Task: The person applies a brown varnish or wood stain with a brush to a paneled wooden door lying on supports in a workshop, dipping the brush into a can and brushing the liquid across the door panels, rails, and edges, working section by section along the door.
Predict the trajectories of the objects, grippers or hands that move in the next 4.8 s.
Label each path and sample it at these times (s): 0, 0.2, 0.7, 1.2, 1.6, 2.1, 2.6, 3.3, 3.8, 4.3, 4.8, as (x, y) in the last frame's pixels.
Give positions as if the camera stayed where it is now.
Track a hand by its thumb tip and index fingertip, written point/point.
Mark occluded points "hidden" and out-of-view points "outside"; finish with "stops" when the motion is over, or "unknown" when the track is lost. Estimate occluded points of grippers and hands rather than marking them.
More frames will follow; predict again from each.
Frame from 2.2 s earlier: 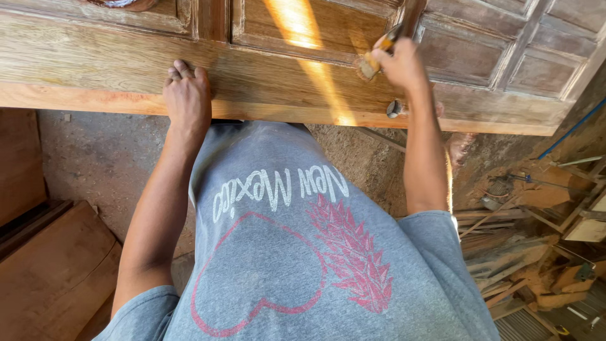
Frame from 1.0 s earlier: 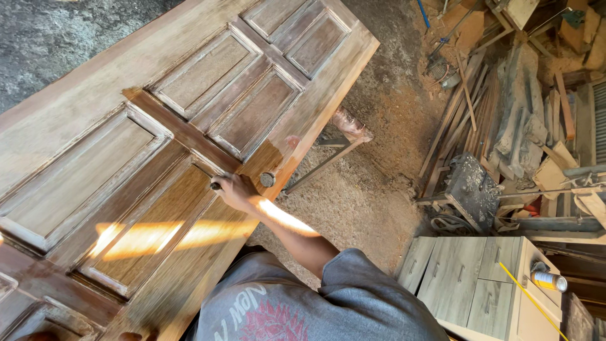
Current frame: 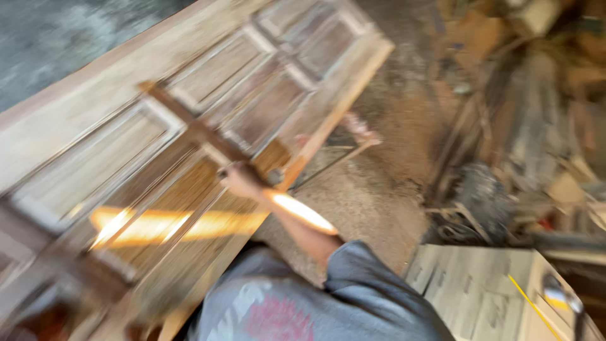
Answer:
yellow-handled paintbrush: (220, 168) (227, 161) (225, 153) (192, 141) (121, 204) (100, 235) (99, 268) (196, 146) (223, 148) (228, 145) (237, 168)
left hand: (154, 313)/(139, 318) (155, 319)/(141, 323) (172, 324)/(133, 321) (176, 319)/(133, 317) stops
right hand: (218, 177)/(222, 176) (222, 167)/(232, 166) (223, 157)/(230, 161) (185, 145)/(188, 145) (118, 214)/(118, 210) (101, 238)/(95, 234) (90, 280)/(91, 274) (189, 153)/(197, 153) (219, 150)/(221, 148) (228, 150)/(227, 149) (235, 167)/(234, 164)

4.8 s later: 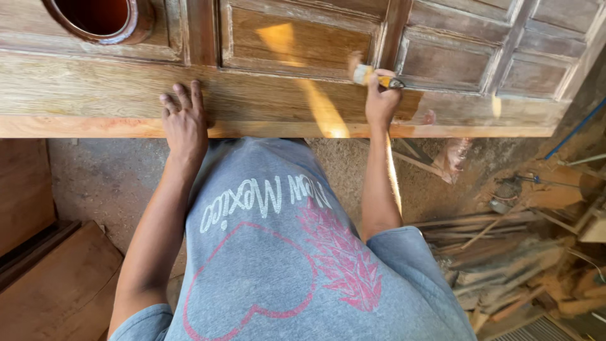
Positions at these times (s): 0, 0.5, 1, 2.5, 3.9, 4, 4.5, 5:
yellow-handled paintbrush: (375, 78) (289, 75) (321, 54) (323, 80) outside outside outside (248, 1)
left hand: (207, 119)/(190, 80) (193, 112)/(184, 87) (201, 119)/(179, 78) (206, 117)/(192, 87) (174, 83)/(122, 51) (176, 83)/(124, 51) (177, 85)/(128, 53) (163, 86)/(113, 55)
right hand: (376, 74)/(378, 71) (285, 71)/(286, 67) (316, 57)/(323, 56) (318, 81)/(321, 75) outside outside outside outside

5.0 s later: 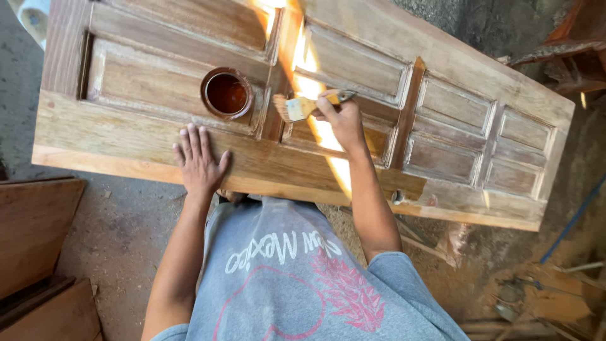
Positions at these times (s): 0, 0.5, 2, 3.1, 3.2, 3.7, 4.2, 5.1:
yellow-handled paintbrush: (313, 104) (364, 73) (311, 57) (315, 62) (323, 36) (318, 40) (347, 62) (392, 97)
left hand: (228, 152)/(199, 128) (191, 130)/(147, 136) (204, 125)/(153, 138) (205, 125)/(155, 137) (207, 124)/(154, 138) (205, 126)/(156, 139) (199, 126)/(154, 137) (193, 138)/(153, 139)
right hand: (323, 99)/(321, 98) (369, 72)/(371, 71) (309, 51)/(312, 52) (310, 63)/(313, 64) (317, 37)/(324, 50) (313, 40)/(323, 55) (306, 47)/(316, 47) (389, 100)/(387, 94)

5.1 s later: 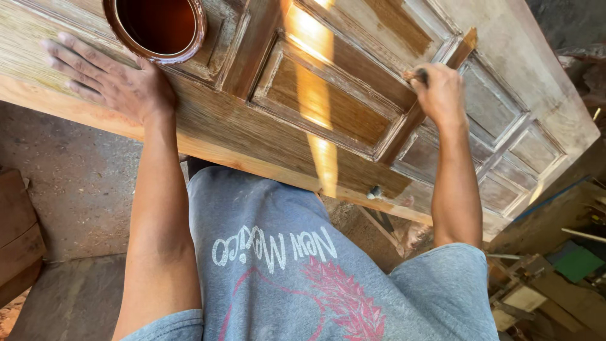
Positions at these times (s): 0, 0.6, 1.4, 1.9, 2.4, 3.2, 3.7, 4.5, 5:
yellow-handled paintbrush: (417, 76) (403, 42) (395, 30) (417, 49) (360, 26) (393, 163) (275, 50) (355, 157) (355, 169)
left hand: (132, 51)/(61, 40) (135, 54)/(67, 43) (132, 52)/(66, 41) (133, 53)/(64, 40) (137, 54)/(55, 42) (151, 56)/(89, 24) (142, 147)/(118, 115) outside (27, 68)/outside
right hand: (411, 78)/(412, 69) (394, 44)/(395, 34) (386, 36)/(392, 29) (405, 56)/(403, 44) (342, 24)/(350, 22) (389, 164)/(393, 155) (261, 45)/(263, 34) (360, 165)/(364, 156) (361, 171)/(366, 162)

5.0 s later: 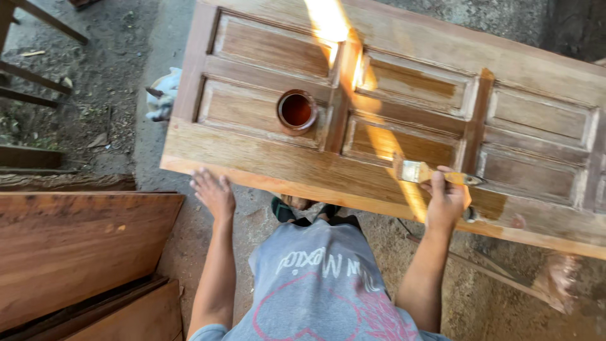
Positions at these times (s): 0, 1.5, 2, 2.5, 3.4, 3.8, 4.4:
yellow-handled paintbrush: (434, 174) (433, 161) (436, 149) (429, 141) (316, 105) (306, 101) (306, 101)
right hand: (438, 173)/(440, 167) (435, 167)/(439, 161) (437, 155)/(440, 149) (431, 145)/(432, 138) (320, 105)/(321, 99) (305, 99)/(309, 94) (303, 101)/(308, 94)

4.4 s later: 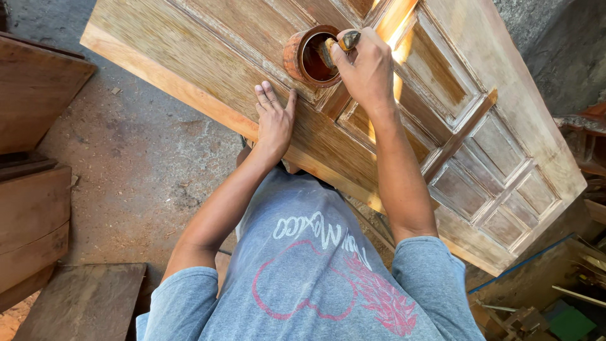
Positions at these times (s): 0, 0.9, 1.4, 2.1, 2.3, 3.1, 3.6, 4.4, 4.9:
yellow-handled paintbrush: (336, 48) (372, 73) (403, 100) (455, 117) (418, 75) (444, 97) (428, 40) (456, 74) (476, 105)
left hand: (279, 113)/(291, 87) (275, 105)/(287, 83) (266, 118)/(278, 82) (247, 115)/(265, 76) (246, 120)/(263, 77) (244, 121)/(262, 80) (247, 114)/(266, 74) (245, 123)/(262, 75) (246, 116)/(266, 76)
right hand: (333, 46)/(343, 40) (377, 67)/(376, 66) (413, 102)/(411, 97) (456, 107)/(454, 108) (423, 71)/(425, 71) (448, 84)/(447, 86) (436, 27)/(433, 27) (467, 63)/(459, 68) (473, 104)/(479, 99)

